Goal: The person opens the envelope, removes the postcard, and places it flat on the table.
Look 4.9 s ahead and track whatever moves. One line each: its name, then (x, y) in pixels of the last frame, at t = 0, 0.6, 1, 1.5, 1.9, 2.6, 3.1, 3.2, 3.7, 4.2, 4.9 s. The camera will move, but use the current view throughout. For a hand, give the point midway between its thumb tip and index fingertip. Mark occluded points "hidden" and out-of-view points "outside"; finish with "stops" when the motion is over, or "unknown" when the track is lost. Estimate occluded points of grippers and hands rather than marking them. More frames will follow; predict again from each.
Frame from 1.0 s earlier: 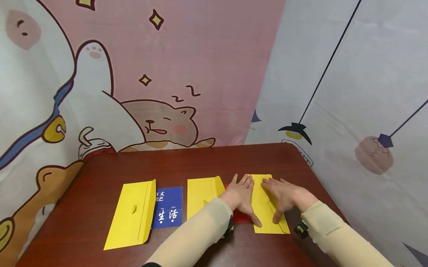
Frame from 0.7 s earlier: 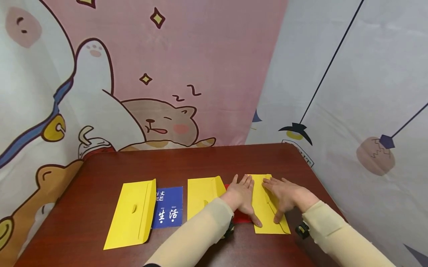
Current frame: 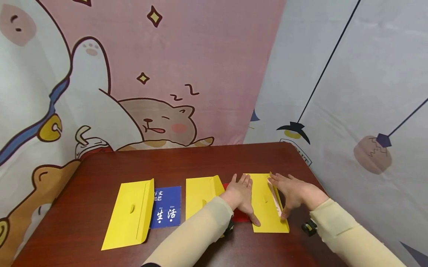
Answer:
right hand: (279, 199) (285, 200) (288, 203) (287, 202) (287, 203) (287, 203) (287, 203) (287, 203) (287, 202) (287, 203) (278, 201)

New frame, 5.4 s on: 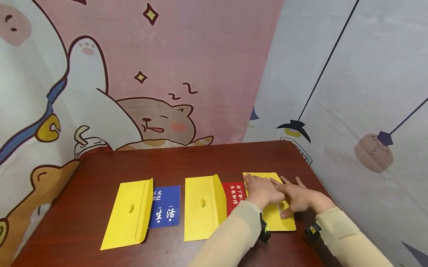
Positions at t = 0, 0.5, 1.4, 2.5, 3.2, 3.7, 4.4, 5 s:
white postcard: (277, 202) (278, 203) (281, 198) (283, 196) (283, 196) (286, 196) (291, 196) (297, 195)
right hand: (279, 200) (278, 196) (287, 199) (291, 187) (291, 189) (296, 189) (303, 188) (310, 188)

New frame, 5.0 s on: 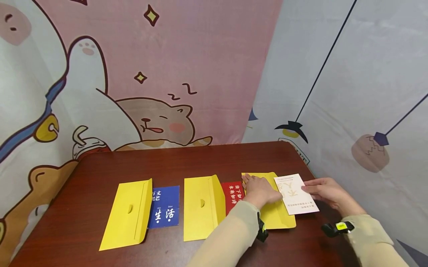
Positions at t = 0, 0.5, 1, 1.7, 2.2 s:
white postcard: (296, 194) (302, 193) (307, 194) (302, 198) (300, 200)
right hand: (308, 188) (315, 187) (319, 188) (315, 191) (314, 193)

